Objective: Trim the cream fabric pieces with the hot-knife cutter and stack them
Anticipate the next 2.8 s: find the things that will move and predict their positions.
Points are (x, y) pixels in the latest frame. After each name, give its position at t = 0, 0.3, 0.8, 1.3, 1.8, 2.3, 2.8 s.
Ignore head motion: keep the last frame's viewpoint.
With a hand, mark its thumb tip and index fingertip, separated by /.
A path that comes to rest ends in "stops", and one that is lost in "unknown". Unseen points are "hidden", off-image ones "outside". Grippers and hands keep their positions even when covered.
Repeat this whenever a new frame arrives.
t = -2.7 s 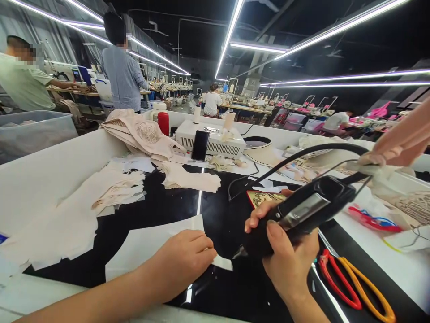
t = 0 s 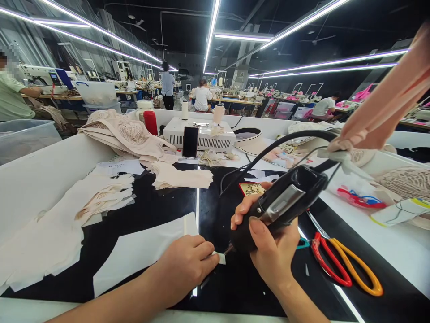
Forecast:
black hot-knife cutter: (279, 206) (279, 207) (277, 206) (284, 215) (283, 216) (283, 215) (256, 200)
left hand: (212, 257)/(217, 260) (213, 257)/(217, 260) (213, 259)/(217, 260) (213, 258)/(217, 261) (208, 255)/(212, 259) (203, 252)/(207, 257) (204, 254)/(207, 258)
right hand: (246, 215)/(263, 190) (247, 214)/(263, 189) (245, 212)/(261, 189) (251, 222)/(264, 198) (249, 222)/(262, 198) (250, 220)/(263, 203) (228, 206)/(244, 184)

